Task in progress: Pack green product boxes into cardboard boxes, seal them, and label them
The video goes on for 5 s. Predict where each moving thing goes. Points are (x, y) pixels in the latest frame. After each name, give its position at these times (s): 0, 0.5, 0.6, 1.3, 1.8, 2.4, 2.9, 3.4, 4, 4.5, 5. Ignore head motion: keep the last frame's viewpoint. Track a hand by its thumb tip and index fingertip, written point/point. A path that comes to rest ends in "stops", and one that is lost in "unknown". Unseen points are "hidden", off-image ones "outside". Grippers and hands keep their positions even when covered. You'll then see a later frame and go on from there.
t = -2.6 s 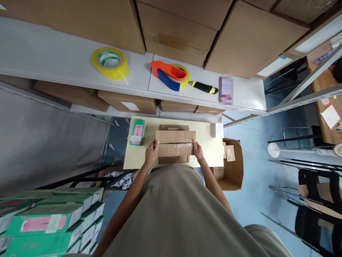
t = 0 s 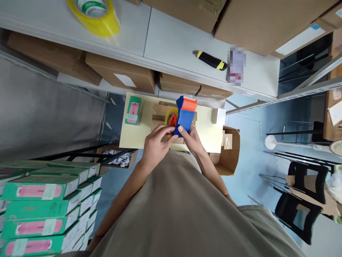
orange and blue tape dispenser: (183, 116) (180, 128) (181, 129) (184, 138) (180, 143) (181, 119) (178, 121) (178, 121) (179, 121) (218, 126) (209, 127)
left hand: (176, 135)/(177, 131) (167, 130)/(165, 116) (171, 130)/(169, 115) (181, 131)/(175, 130) (168, 131)/(164, 132) (150, 112)/(147, 117) (151, 113)/(148, 118) (155, 117)/(153, 118) stops
right hand: (178, 126)/(177, 131) (177, 143)/(179, 133) (178, 145)/(180, 134) (184, 151)/(189, 146) (179, 148)/(189, 150) (178, 125)/(189, 126) (173, 126)/(186, 126) unknown

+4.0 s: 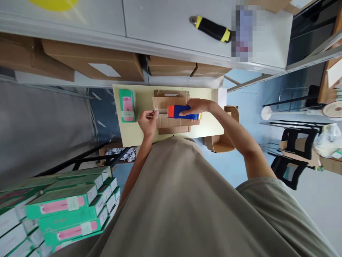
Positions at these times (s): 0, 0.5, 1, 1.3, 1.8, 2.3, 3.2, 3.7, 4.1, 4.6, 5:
open brown cardboard box: (172, 114) (172, 114) (172, 114) (172, 114) (172, 114) (172, 113) (169, 107) (171, 101) (175, 106) (175, 105) (179, 114)
orange and blue tape dispenser: (183, 112) (222, 110) (210, 111) (206, 113) (210, 115) stops
left hand: (156, 111)/(153, 113) (155, 111)/(153, 112) (153, 111)/(152, 112) (154, 111)/(152, 112) (151, 115)/(149, 113) (158, 113)/(155, 116) (148, 117)/(147, 113) unknown
right hand: (179, 119)/(190, 118) (219, 115)/(226, 116) (204, 113)/(206, 112) (203, 115)/(205, 116) (199, 110)/(201, 106) (186, 112)/(192, 107) (189, 111)/(191, 111) (203, 108)/(194, 110) (192, 112)/(196, 111) (203, 111)/(203, 112) (209, 115)/(211, 121)

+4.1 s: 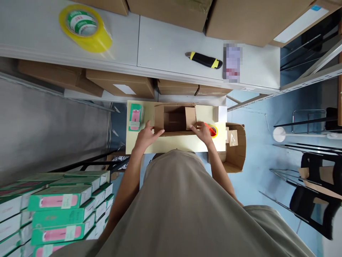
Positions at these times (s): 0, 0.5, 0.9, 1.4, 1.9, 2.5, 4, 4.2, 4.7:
open brown cardboard box: (175, 119) (174, 118) (177, 126) (166, 146) (133, 197) outside outside outside outside
left hand: (164, 131)/(152, 121) (149, 127)/(144, 125) (145, 133)/(143, 135) (135, 180)/(134, 182) outside outside outside outside outside
right hand: (189, 125)/(194, 125) (200, 125)/(201, 125) (205, 128)/(208, 135) (197, 139)/(200, 141) (174, 178)/(178, 170) outside outside outside outside

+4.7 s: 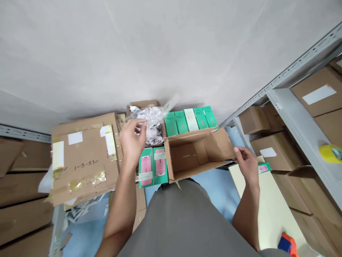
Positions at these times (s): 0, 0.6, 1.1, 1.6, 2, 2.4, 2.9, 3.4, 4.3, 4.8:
open brown cardboard box: (198, 154) (196, 155) (196, 155) (196, 155) (196, 155) (196, 155) (196, 155) (196, 155) (196, 154) (225, 176)
small clear bubble wrap piece: (159, 114) (200, 150) (195, 154) (192, 160) (189, 156) (189, 156) hidden hidden hidden hidden
large clear bubble wrap sheet: hidden (148, 120) (148, 120) (148, 120) (147, 122) (164, 143) (209, 142) (217, 144) (278, 203) (278, 203)
left hand: (146, 123)/(148, 122) (187, 155)/(189, 150) (186, 161)/(189, 151) (148, 134)/(142, 126) (151, 134)/(148, 130) (156, 153)/(152, 141) (185, 148)/(181, 142) (189, 154)/(192, 151) (175, 167)/(169, 165) (191, 180)/(190, 175)
right hand: (235, 147)/(234, 150) (197, 160)/(200, 131) (195, 163)/(193, 147) (194, 164)/(188, 160) (193, 160)/(189, 153) (186, 165)/(191, 134) (237, 143)/(231, 143) (244, 144)/(244, 138) (224, 153)/(227, 155) (267, 195)/(264, 197)

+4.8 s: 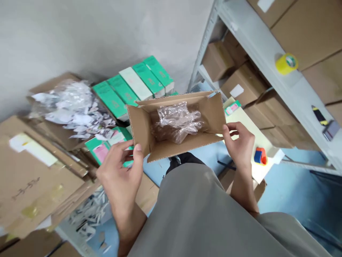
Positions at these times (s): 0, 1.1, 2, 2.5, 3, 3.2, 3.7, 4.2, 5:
open brown cardboard box: (177, 126) (257, 130) (252, 130) (255, 132) (254, 131) (255, 131) (258, 131) (264, 133) (193, 136)
green product box with pink picture: (232, 108) (232, 108) (232, 106) (256, 111) (239, 135) (235, 134) (149, 121) stops
left hand: (137, 148)/(136, 144) (241, 120)/(238, 120) (230, 114)/(230, 109) (259, 117)/(261, 106) (246, 126)/(253, 125) (244, 127)/(248, 126) (248, 122)/(251, 116) (248, 122)/(246, 124) (152, 154)/(150, 161)
right hand: (224, 125)/(223, 129) (270, 147)/(266, 148) (265, 146)/(262, 147) (265, 144)/(263, 146) (267, 149)/(264, 150) (267, 148)/(264, 149) (267, 148)/(265, 151) (275, 150)/(273, 152) (239, 133)/(235, 138)

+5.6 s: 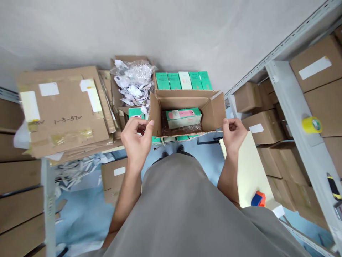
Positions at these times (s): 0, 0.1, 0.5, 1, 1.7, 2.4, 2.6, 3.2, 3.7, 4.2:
clear bubble wrap strip: (137, 72) (137, 72) (137, 72) (137, 72) (137, 72) (134, 62) (131, 57) (183, 85) (177, 105) (176, 105)
crumpled white paper ball: hidden hidden hidden (148, 106) (154, 85) hidden hidden hidden hidden hidden
left hand: (151, 122)/(149, 127) (152, 119)/(150, 124) (155, 115)/(150, 119) (140, 108)/(135, 107) (151, 92)/(145, 73) (147, 72)/(134, 62) (146, 59)/(116, 40) (177, 84)/(172, 88) (184, 118)/(192, 108) (127, 86)/(126, 81)
right hand: (225, 119)/(224, 125) (224, 117)/(224, 123) (219, 115)/(222, 119) (218, 113)/(221, 118) (216, 114)/(218, 118) (216, 113)/(218, 117) (216, 113)/(218, 116) (216, 112)/(218, 115) (214, 112)/(217, 115) (217, 114)/(219, 117)

